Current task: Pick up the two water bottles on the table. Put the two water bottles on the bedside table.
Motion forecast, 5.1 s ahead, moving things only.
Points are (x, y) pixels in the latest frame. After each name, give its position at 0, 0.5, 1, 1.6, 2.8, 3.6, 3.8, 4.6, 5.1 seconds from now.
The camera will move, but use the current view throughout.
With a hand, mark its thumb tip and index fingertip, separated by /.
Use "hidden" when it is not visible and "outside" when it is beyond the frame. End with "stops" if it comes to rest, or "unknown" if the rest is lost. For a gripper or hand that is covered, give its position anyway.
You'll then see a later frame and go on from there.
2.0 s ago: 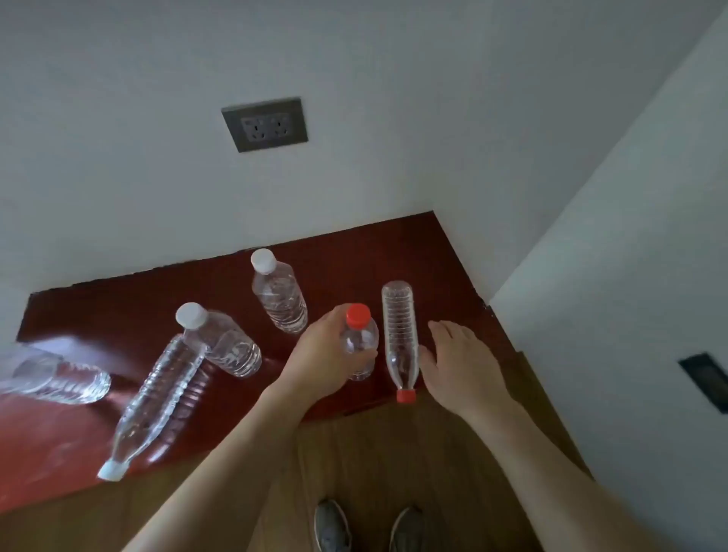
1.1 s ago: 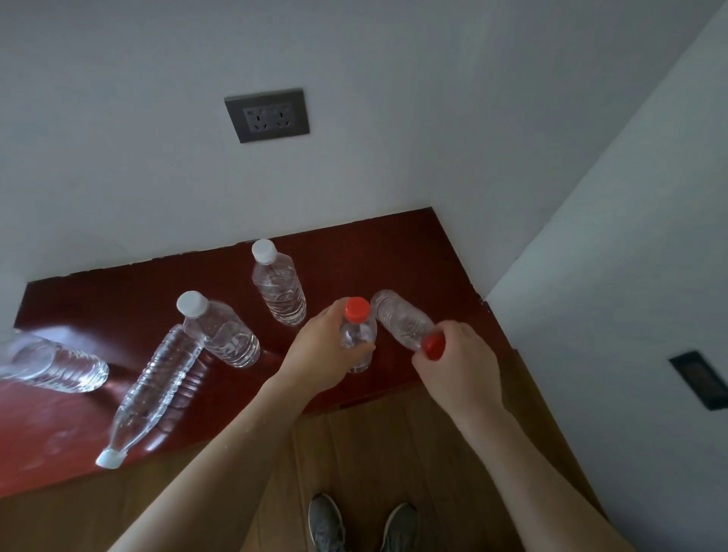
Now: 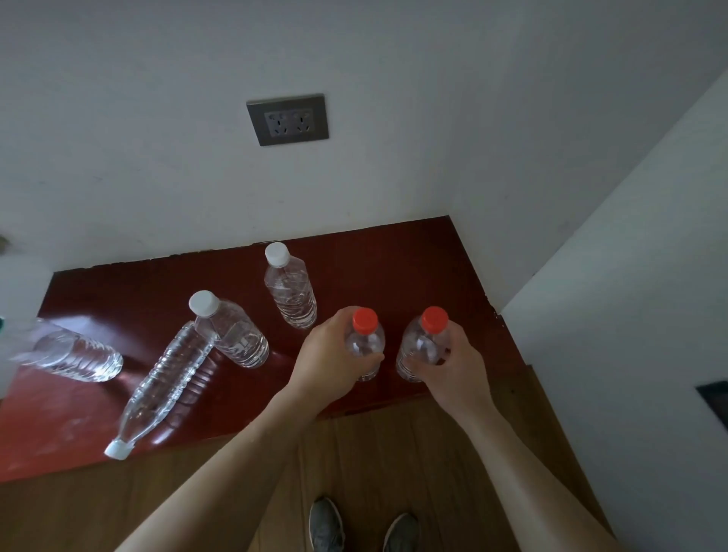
clear water bottle with red cap: (365, 344) (300, 298) outside hidden hidden hidden hidden hidden hidden
clear water bottle with red cap: (423, 345) (404, 276) outside outside hidden hidden hidden hidden hidden
left hand: (380, 353)/(371, 317) (322, 301)/(290, 268) outside unknown
right hand: (404, 359)/(424, 327) (376, 293)/(409, 238) outside unknown

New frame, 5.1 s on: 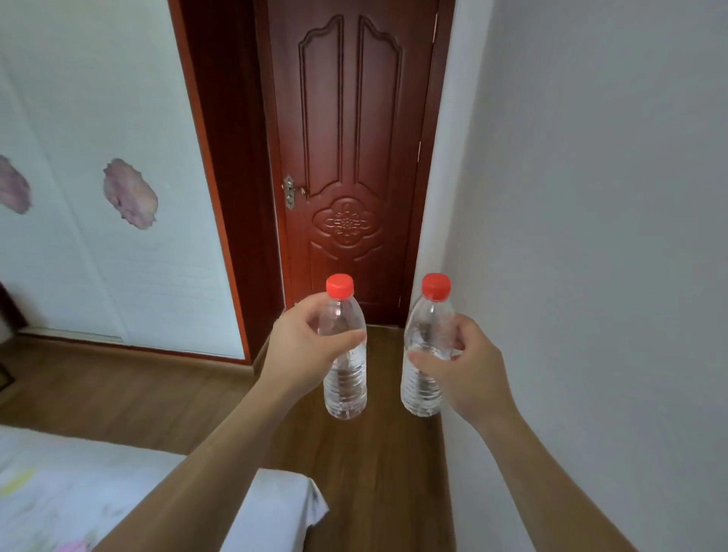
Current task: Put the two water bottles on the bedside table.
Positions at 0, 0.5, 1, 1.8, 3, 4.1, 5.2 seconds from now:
clear water bottle with red cap: (344, 348) (324, 240) (284, 208) (114, 194) outside outside outside
clear water bottle with red cap: (428, 346) (369, 240) (312, 204) (142, 193) outside outside outside
left hand: (363, 331)/(353, 308) (333, 233)/(329, 224) (285, 205)/(275, 196) (114, 197)/(98, 190) outside outside outside
right hand: (409, 348)/(430, 322) (359, 240)/(369, 225) (306, 210)/(307, 196) (135, 197)/(134, 185) outside outside outside

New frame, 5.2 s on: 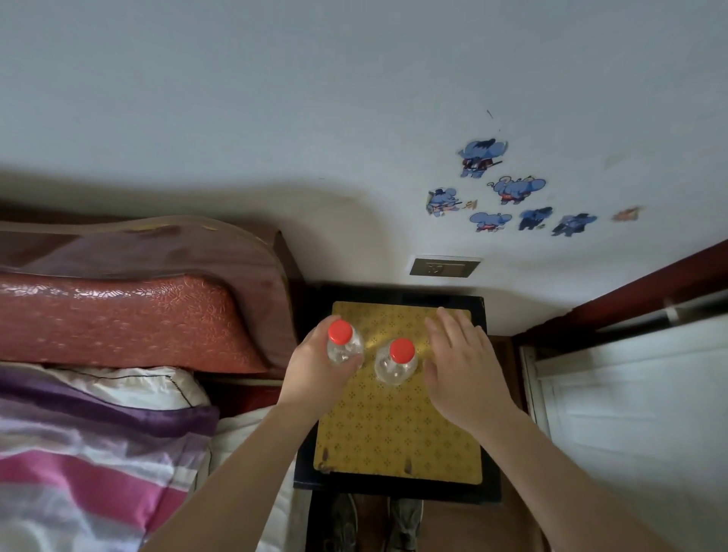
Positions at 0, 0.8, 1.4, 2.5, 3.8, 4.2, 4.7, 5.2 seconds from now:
clear water bottle with red cap: (345, 344) (341, 373) (341, 373) hidden hidden hidden hidden hidden
left hand: (358, 355)/(346, 320) (261, 232)/(256, 161) unknown
right hand: (424, 355)/(426, 314) (486, 238)/(494, 144) unknown

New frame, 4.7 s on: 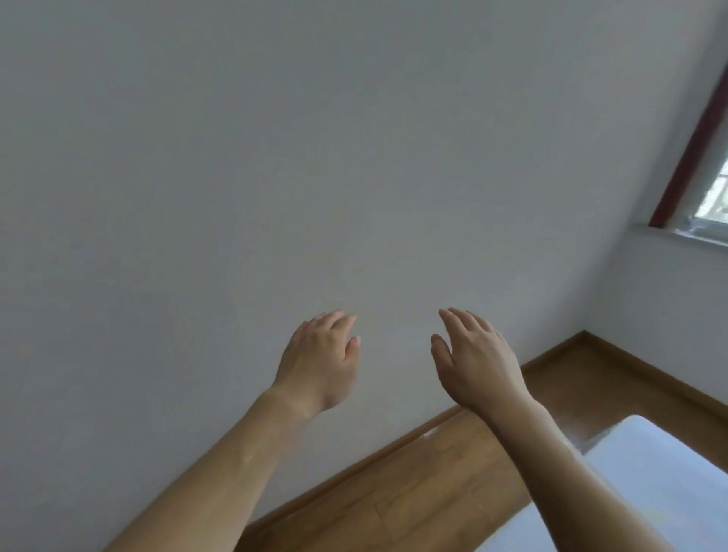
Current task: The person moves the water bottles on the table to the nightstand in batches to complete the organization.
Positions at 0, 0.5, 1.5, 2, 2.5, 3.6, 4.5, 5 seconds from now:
left hand: (354, 334)/(351, 314) (404, 274)/(412, 266) (569, 229)/(579, 224) (653, 221)/(663, 217) (718, 216)/outside outside outside outside
right hand: (437, 334)/(443, 312) (462, 295)/(475, 290) (609, 246)/(631, 248) (706, 239)/(726, 237) outside outside outside outside

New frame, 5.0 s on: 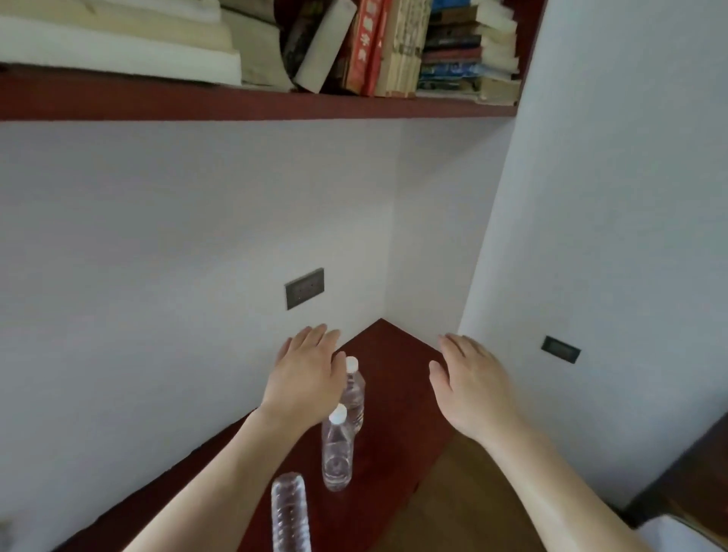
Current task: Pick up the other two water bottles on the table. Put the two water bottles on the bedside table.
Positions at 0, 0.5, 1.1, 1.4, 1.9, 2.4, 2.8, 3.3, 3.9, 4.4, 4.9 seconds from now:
clear water bottle with white cap: (337, 448) (337, 448) (337, 448) (337, 440) (333, 441) (320, 389) (290, 375) outside hidden hidden hidden
clear water bottle with white cap: (353, 395) (353, 395) (353, 395) (353, 395) (351, 391) (361, 346) (370, 320) (287, 405) hidden hidden hidden
left hand: (339, 349)/(336, 327) (312, 348)/(293, 334) (366, 413)/(315, 404) (357, 422)/(335, 412) (349, 421)/(329, 412) (343, 373)/(325, 362) (320, 353)/(286, 338) (234, 520)/outside unknown
right hand: (434, 361)/(438, 338) (375, 318)/(367, 301) (365, 351)/(354, 337) (363, 364)/(355, 344) (358, 396)/(349, 371) (369, 348)/(356, 318) (380, 318)/(373, 281) (299, 408)/(262, 330) unknown

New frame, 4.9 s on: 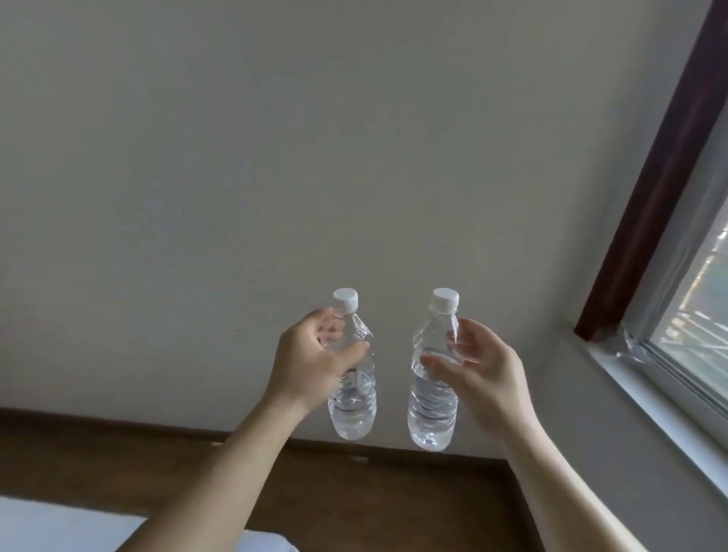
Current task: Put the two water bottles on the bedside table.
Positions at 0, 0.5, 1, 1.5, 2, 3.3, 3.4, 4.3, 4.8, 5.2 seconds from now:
clear water bottle with white cap: (351, 366) (312, 284) (243, 258) (144, 250) (41, 237) outside outside outside hidden hidden
clear water bottle with white cap: (436, 372) (364, 275) (285, 243) (188, 236) (83, 218) outside outside outside hidden hidden
left hand: (370, 342)/(351, 316) (322, 268)/(309, 252) (250, 242)/(235, 237) (150, 238)/(135, 231) (44, 223)/(15, 213) outside outside outside unknown
right hand: (424, 359)/(443, 324) (360, 271)/(366, 254) (280, 237)/(280, 226) (181, 233)/(180, 217) (74, 213)/(71, 198) outside outside outside unknown

